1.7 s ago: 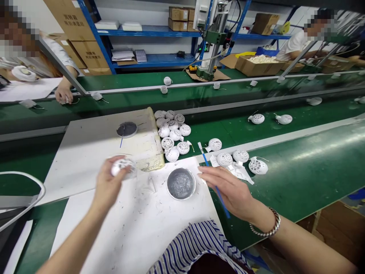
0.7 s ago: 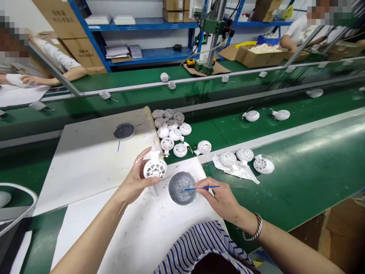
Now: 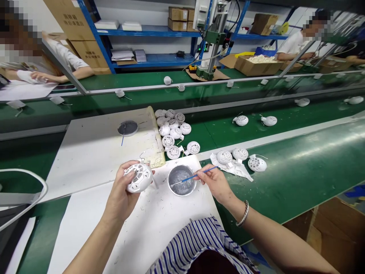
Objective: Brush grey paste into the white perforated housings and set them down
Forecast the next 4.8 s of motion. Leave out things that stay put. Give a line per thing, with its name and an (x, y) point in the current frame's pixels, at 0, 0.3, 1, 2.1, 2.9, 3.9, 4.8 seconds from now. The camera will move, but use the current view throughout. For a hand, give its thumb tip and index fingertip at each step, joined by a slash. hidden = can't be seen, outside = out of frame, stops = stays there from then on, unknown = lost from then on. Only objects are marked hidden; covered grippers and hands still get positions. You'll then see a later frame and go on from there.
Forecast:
blue paintbrush: (195, 176) (199, 172) (201, 169) (231, 171) (190, 179) (207, 168) (238, 210)
white perforated housing: (139, 177) (143, 181) (166, 187) hidden (60, 168) stops
white perforated housing: (173, 152) (173, 152) (173, 152) (173, 152) (160, 149) (158, 183) (170, 189)
left hand: (136, 170)/(137, 164) (137, 164)/(144, 167) (164, 173)/(170, 173) unknown
right hand: (197, 172)/(199, 174) (204, 167)/(205, 170) (204, 164)/(206, 167) (229, 171)/(230, 171) (188, 179)/(187, 182) (214, 165)/(216, 168) (229, 212)/(222, 213)

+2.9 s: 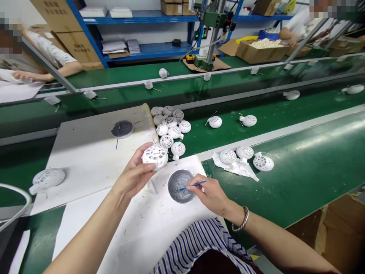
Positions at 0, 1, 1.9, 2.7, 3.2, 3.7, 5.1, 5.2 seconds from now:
blue paintbrush: (191, 186) (209, 176) (254, 248) (213, 213) (207, 201) (259, 201) (195, 188) (198, 184)
white perforated housing: (155, 157) (154, 199) (167, 206) (179, 219) (147, 188) hidden hidden hidden
white perforated housing: (178, 149) (178, 149) (178, 149) (178, 149) (178, 149) (178, 149) (133, 214) (134, 212)
left hand: (157, 162)/(153, 143) (154, 176)/(160, 178) (165, 178)/(172, 182) (193, 229)/(184, 193) (149, 186)/(147, 174) unknown
right hand: (189, 186)/(188, 189) (217, 172)/(220, 175) (240, 245)/(235, 259) (208, 229)/(193, 226) (203, 208)/(189, 201) (244, 193)/(232, 184) (196, 186)/(196, 186) (200, 182)/(201, 182)

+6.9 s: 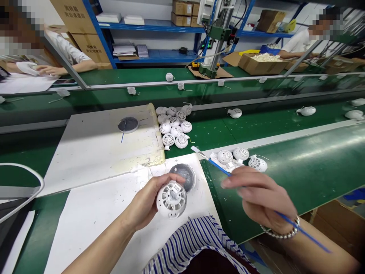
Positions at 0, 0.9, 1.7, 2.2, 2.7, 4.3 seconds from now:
blue paintbrush: (257, 196) (209, 203) (199, 199) (232, 177) (236, 175) (203, 170)
white perforated housing: (171, 199) (178, 196) (80, 175) (33, 165) hidden hidden
white perforated housing: (168, 139) (168, 139) (168, 139) (168, 139) (169, 135) (145, 184)
left hand: (169, 175)/(183, 182) (179, 197)/(178, 170) unknown
right hand: (234, 194)/(232, 192) (197, 205)/(189, 200) (196, 196)/(182, 188) (225, 175)/(215, 163) (227, 175)/(219, 165) (208, 167)/(211, 170)

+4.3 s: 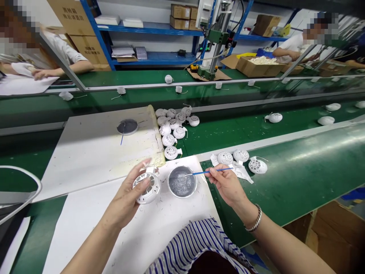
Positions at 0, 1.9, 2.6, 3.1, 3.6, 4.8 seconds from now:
blue paintbrush: (205, 173) (214, 182) (194, 182) (208, 180) (210, 170) hidden
white perforated housing: (147, 187) (53, 165) hidden hidden hidden hidden
white perforated housing: (171, 153) (171, 153) (170, 146) (157, 168) (160, 185) (170, 202)
left hand: (150, 175)/(149, 164) (112, 153)/(111, 143) (174, 152)/(177, 140) (165, 178)/(159, 155) (162, 175)/(160, 173) (165, 171)/(179, 187)
right hand: (210, 169)/(212, 172) (211, 183)/(211, 184) (193, 182)/(195, 183) (206, 179)/(209, 180) (216, 167)/(219, 170) unknown

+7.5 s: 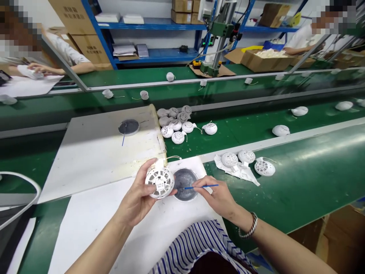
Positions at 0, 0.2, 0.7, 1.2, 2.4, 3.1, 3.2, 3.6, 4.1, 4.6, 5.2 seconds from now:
blue paintbrush: (198, 187) (195, 190) (202, 183) (209, 169) (228, 202) (215, 183) (228, 180) (223, 181) (198, 186) (196, 185) (204, 175)
white perforated housing: (160, 181) (154, 185) (148, 189) (162, 190) (170, 198) (105, 167) hidden hidden hidden hidden hidden
white perforated housing: (178, 138) (178, 138) (178, 138) (178, 138) (178, 138) (178, 138) (178, 138) (176, 137) (166, 160) (149, 200) (154, 189)
left hand: (157, 182)/(155, 165) (160, 192)/(154, 171) (144, 172)/(151, 172) (158, 172)/(165, 173) (174, 197)/(175, 183) (124, 171)/(121, 164) unknown
right hand: (196, 188)/(195, 190) (193, 190)/(192, 192) (203, 181)/(206, 181) (218, 165)/(220, 167) (219, 200)/(212, 202) (214, 186)/(202, 180) (224, 182)/(217, 177) (219, 183)/(217, 182) (197, 188)/(195, 189) (198, 183)/(202, 183) (211, 171)/(212, 173)

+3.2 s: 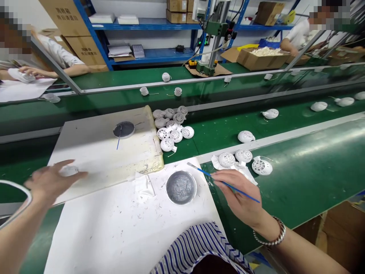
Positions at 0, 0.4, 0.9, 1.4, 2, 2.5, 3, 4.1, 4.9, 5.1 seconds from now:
blue paintbrush: (224, 183) (219, 184) (195, 189) (192, 188) (201, 177) (203, 169) (205, 182) (223, 184) (194, 194) (196, 190)
white perforated housing: (167, 145) (169, 140) (154, 169) (136, 205) (144, 196) (159, 203) (156, 209) (20, 169) hidden hidden
white perforated housing: (176, 136) (176, 136) (176, 136) (176, 136) (176, 136) (176, 136) (176, 136) (176, 136) (152, 184) (149, 190)
right hand: (220, 185)/(212, 180) (215, 186)/(212, 185) (193, 191)/(192, 192) (194, 186)/(198, 186) (207, 173)/(208, 175) (213, 164)/(215, 167) (204, 179)/(209, 180) (218, 187)/(216, 184) (191, 196)/(190, 198) (193, 190)/(196, 191)

